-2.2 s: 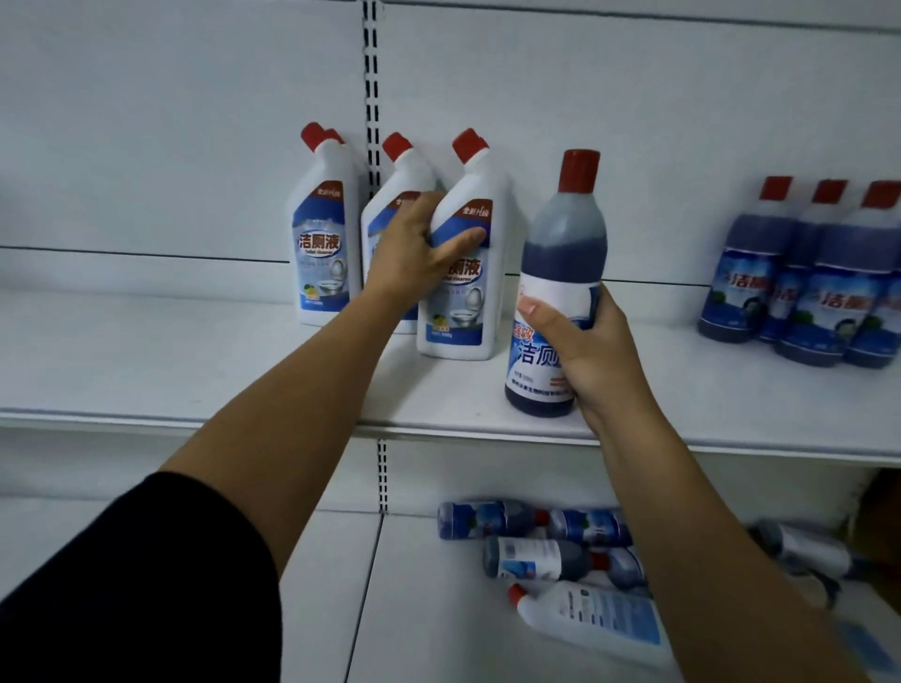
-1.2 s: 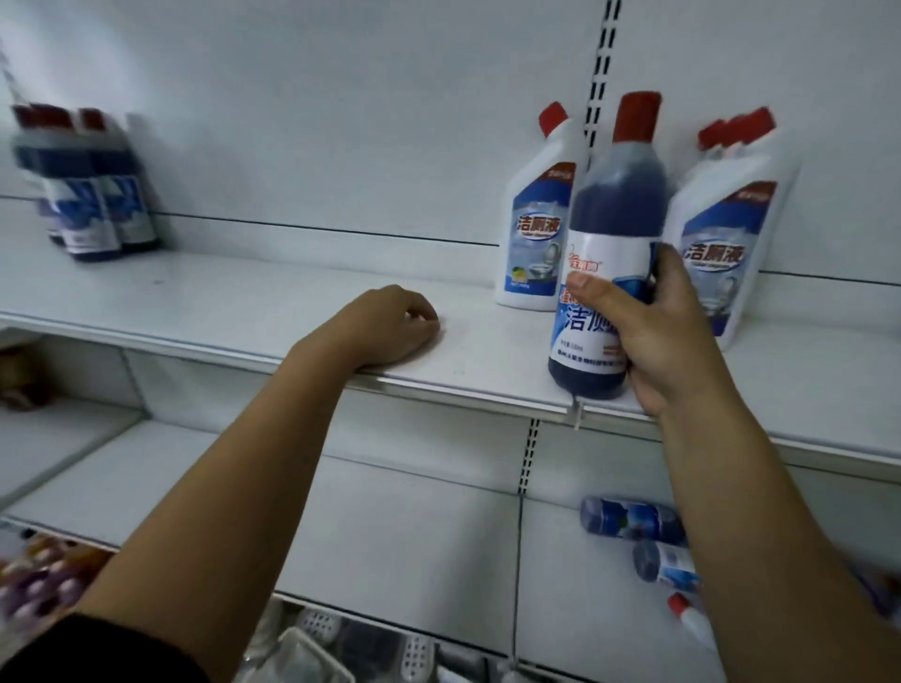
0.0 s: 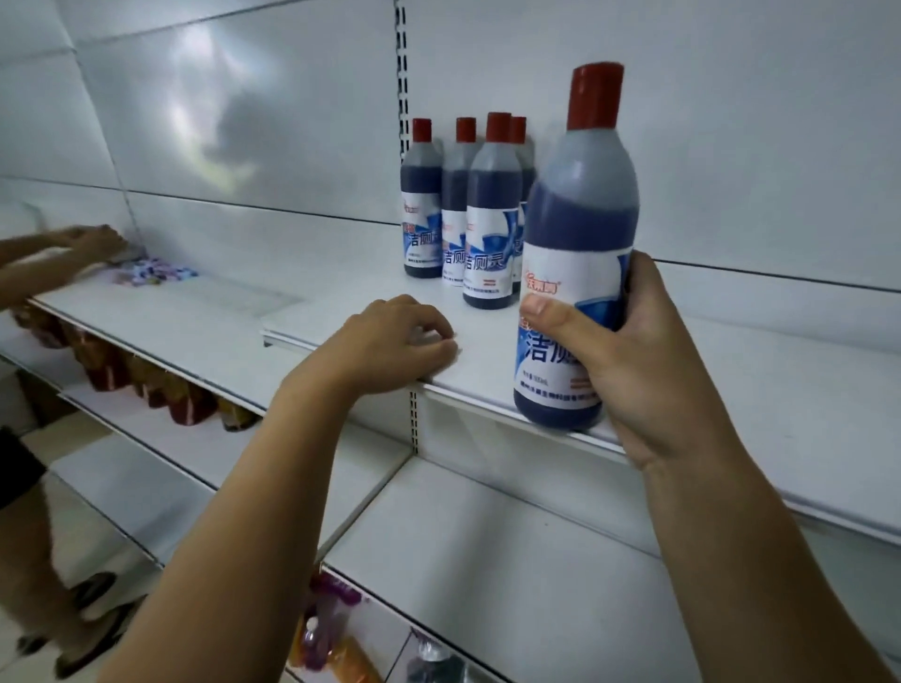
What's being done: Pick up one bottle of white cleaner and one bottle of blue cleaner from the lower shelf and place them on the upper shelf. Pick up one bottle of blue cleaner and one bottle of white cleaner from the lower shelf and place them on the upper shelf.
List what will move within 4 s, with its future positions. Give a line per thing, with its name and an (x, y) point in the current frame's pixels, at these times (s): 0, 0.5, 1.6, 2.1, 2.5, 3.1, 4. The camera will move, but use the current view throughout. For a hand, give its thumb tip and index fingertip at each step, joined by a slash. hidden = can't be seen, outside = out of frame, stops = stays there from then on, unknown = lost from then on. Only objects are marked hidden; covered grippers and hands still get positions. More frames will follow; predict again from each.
blue cleaner bottle with white label: (574, 253) (447, 229) (502, 208) (498, 222) stops
left hand: (454, 342)/(455, 338) (370, 317)/(385, 311) (355, 311)/(373, 302) (469, 359)/(486, 346) outside/(891, 487) unknown
right hand: (526, 301)/(571, 252) (373, 259)/(438, 223) (418, 246)/(452, 253) (506, 353)/(530, 350) outside unknown

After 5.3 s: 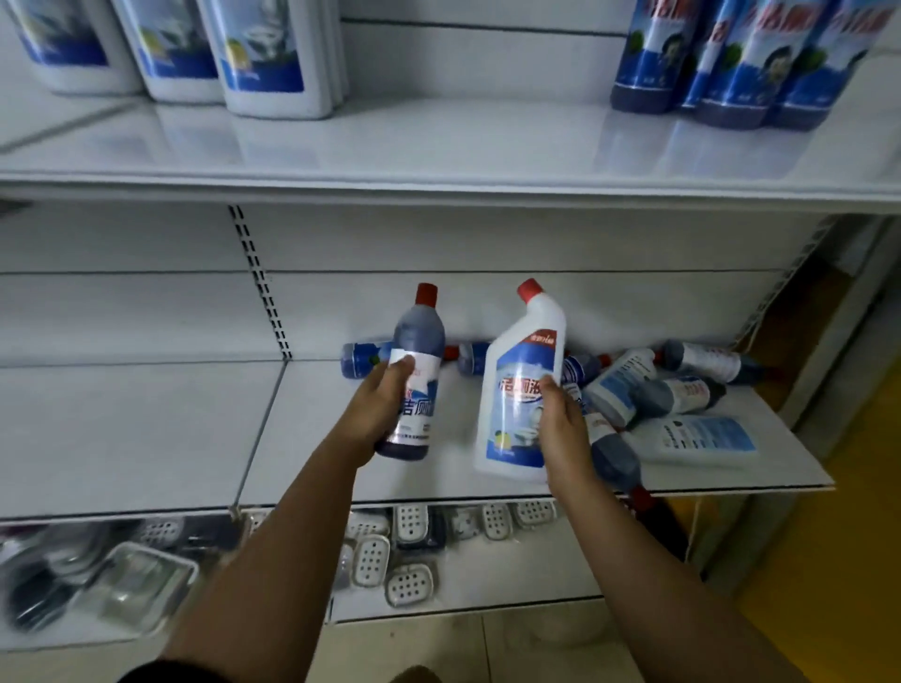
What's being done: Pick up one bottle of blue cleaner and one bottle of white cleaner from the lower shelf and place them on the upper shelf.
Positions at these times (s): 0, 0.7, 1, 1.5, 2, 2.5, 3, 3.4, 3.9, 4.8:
blue cleaner bottle with white label: (414, 377) (268, 393) outside outside outside outside outside outside outside outside
white angled-neck cleaner bottle: (520, 387) (512, 329) (437, 209) (219, 68) (236, 14) (280, 19) (319, 19) (339, 21) stops
left hand: (409, 360)/(418, 375) (273, 379)/(334, 365) outside/(156, 279) unknown
right hand: (540, 375)/(524, 386) (522, 386)/(522, 371) (331, 251)/(363, 235) outside outside outside (117, 55)/(185, 42) (113, 122)/(166, 119) (56, 125)/(90, 126) outside

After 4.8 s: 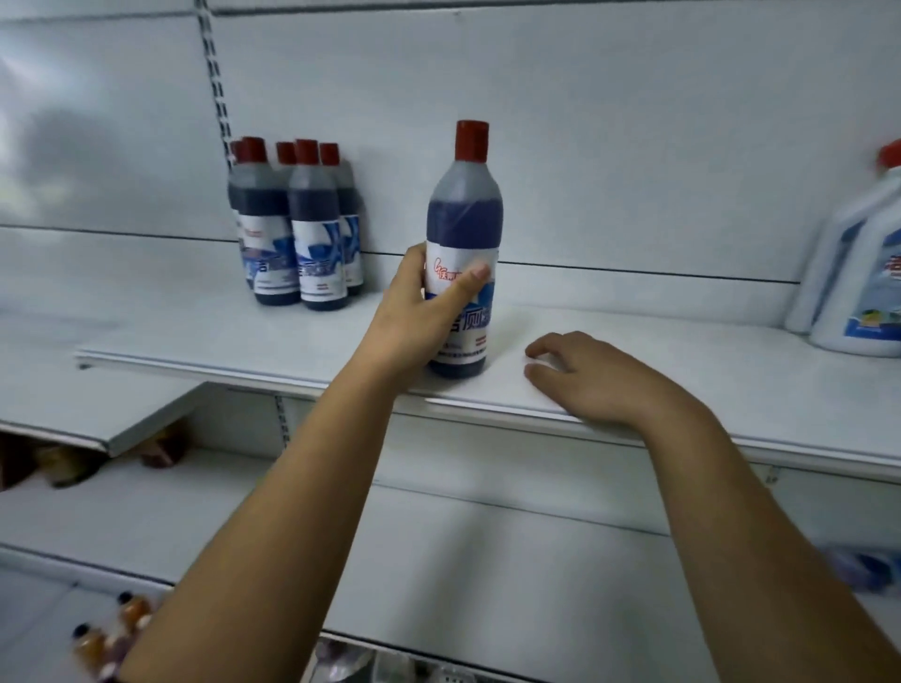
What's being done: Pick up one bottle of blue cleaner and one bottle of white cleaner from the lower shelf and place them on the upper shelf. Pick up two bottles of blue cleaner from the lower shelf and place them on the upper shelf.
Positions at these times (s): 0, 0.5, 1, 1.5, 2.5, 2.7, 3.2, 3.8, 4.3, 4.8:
blue cleaner bottle with white label: (463, 253) (244, 243) (184, 215) (201, 223) (211, 218) (211, 218) hidden hidden hidden hidden
left hand: (481, 266)/(457, 247) (260, 239)/(252, 233) (193, 221)/(195, 213) (205, 232)/(215, 224) (228, 339)/(255, 325) (296, 352)/(321, 339) (765, 609)/(771, 563) outside outside outside
right hand: (528, 363)/(525, 347) (331, 346)/(343, 329) (240, 335)/(268, 316) (229, 332)/(263, 316) (249, 332)/(278, 321) (335, 355)/(369, 350) outside outside outside outside

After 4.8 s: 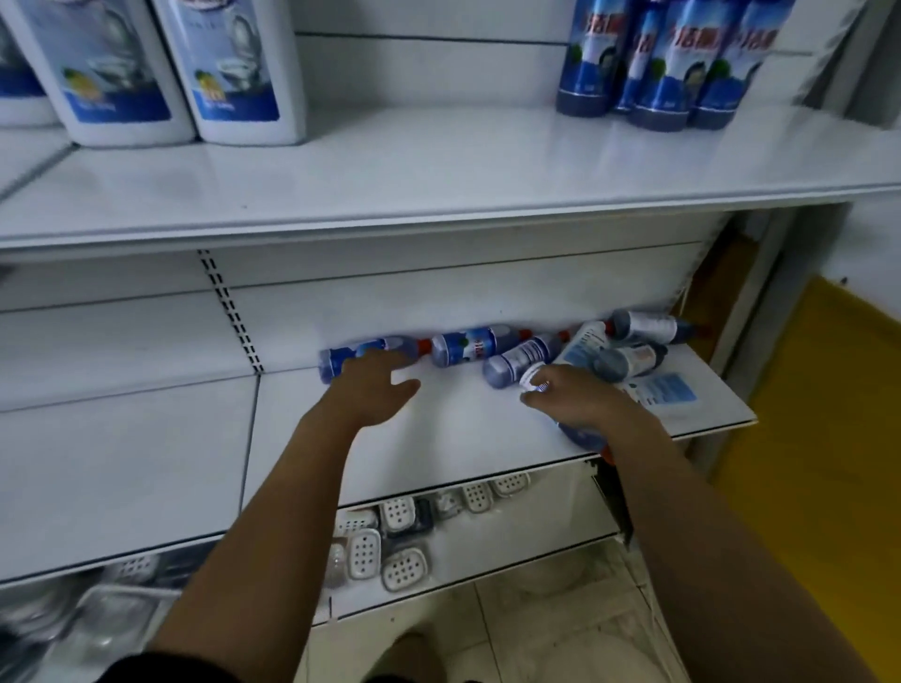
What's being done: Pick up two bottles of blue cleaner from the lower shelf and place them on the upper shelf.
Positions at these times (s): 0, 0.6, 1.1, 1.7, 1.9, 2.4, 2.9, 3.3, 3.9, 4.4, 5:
blue cleaner bottle with blue cartoon label: (369, 355) (371, 363) (392, 368) (434, 383) (462, 392) (536, 320) (465, 128) (495, 40) (703, 7) outside outside
blue cleaner bottle with white label: (560, 406) (559, 404) (516, 381) (519, 364) (546, 367) (672, 291) (702, 116) (777, 48) (881, 25) (840, 22) (814, 13)
left hand: (415, 385)/(402, 364) (388, 372)/(374, 344) (416, 378)/(386, 364) (446, 366)/(450, 380) (461, 363)/(485, 394) (594, 291)/(559, 288) (520, 2)/(513, 96) outside outside outside (607, 135)/(564, 130)
right hand: (519, 395)/(530, 394) (561, 438)/(570, 379) (515, 377)/(524, 341) (513, 358)/(510, 355) (545, 361)/(526, 361) (662, 308)/(640, 270) (676, 122)/(646, 72) (752, 44)/(733, 13) (870, 25)/outside (822, 41)/outside (787, 35)/outside

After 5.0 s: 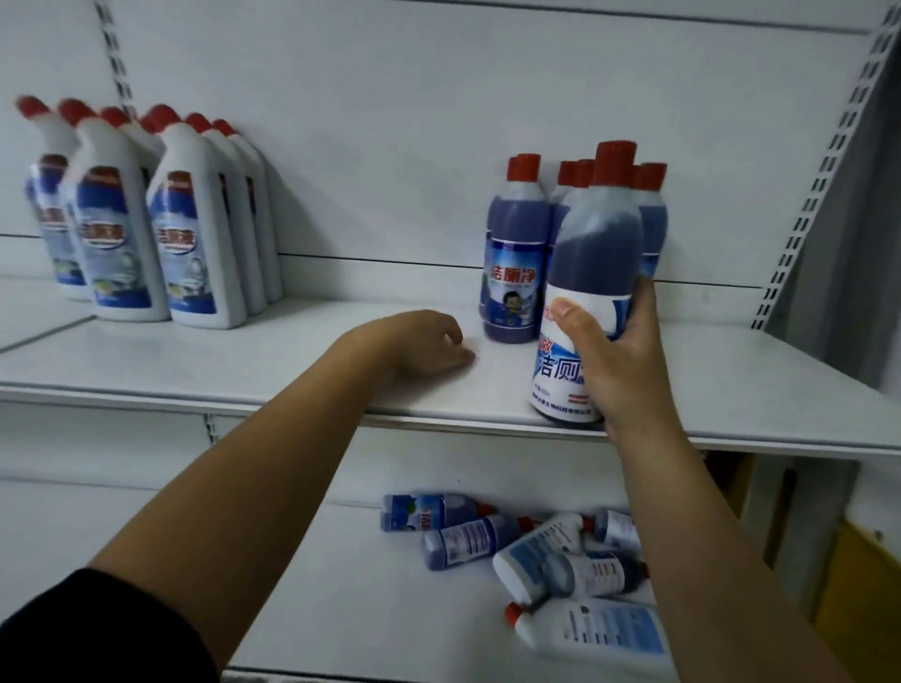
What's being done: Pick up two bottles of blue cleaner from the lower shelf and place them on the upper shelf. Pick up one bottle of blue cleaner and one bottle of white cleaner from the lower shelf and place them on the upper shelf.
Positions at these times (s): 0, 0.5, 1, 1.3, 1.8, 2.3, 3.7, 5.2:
blue cleaner bottle with white label: (588, 286) (209, 268) outside outside outside outside outside hidden
left hand: (476, 348)/(459, 337) (99, 349)/(97, 345) outside outside outside outside outside outside
right hand: (555, 302)/(598, 262) (146, 280)/(197, 246) outside outside outside outside outside outside

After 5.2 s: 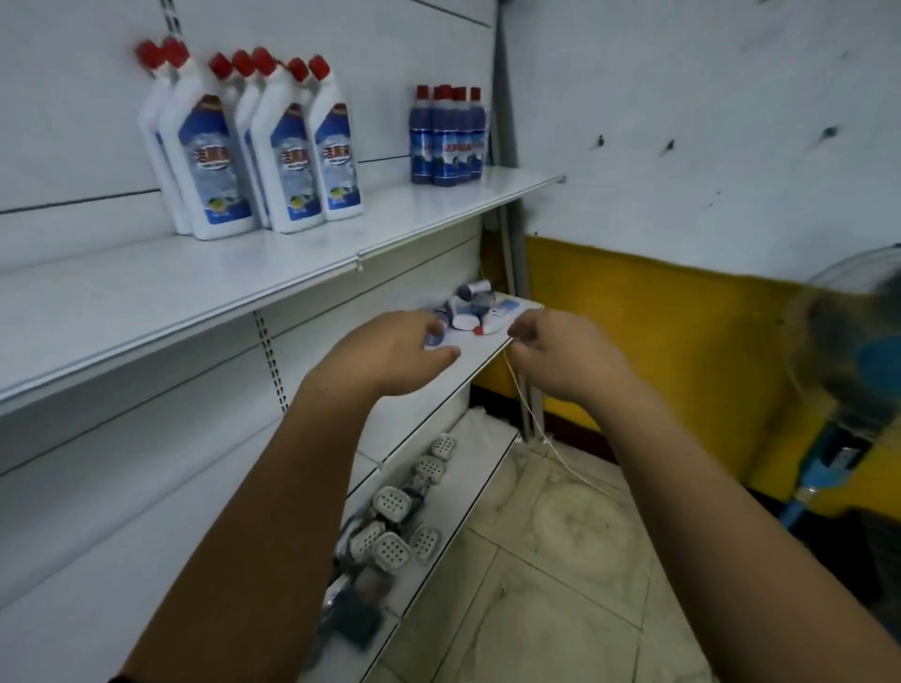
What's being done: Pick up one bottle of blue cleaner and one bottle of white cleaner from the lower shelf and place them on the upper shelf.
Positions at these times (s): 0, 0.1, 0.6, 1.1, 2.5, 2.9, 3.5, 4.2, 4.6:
blue cleaner bottle with blue cartoon label: hidden hidden hidden (482, 283) (460, 306) (497, 283) (539, 244) (516, 203) (486, 198)
white angled-neck cleaner bottle: (500, 314) (500, 314) (500, 314) (500, 314) (490, 289) (521, 277) (566, 232) (557, 192) (528, 186)
left hand: (459, 346)/(443, 329) (479, 330)/(463, 318) (500, 285)/(492, 280) (493, 286)/(473, 288) (467, 307)/(460, 309) (505, 275)/(492, 283) (546, 238)/(537, 242) (525, 197)/(516, 204) (494, 192)/(487, 198)
right hand: (512, 339)/(504, 328) (535, 328)/(529, 319) (556, 273)/(554, 268) (545, 270)/(537, 266) (491, 280)/(490, 292) (522, 262)/(516, 276) (566, 217)/(558, 230) (554, 189)/(544, 189) (527, 185)/(510, 183)

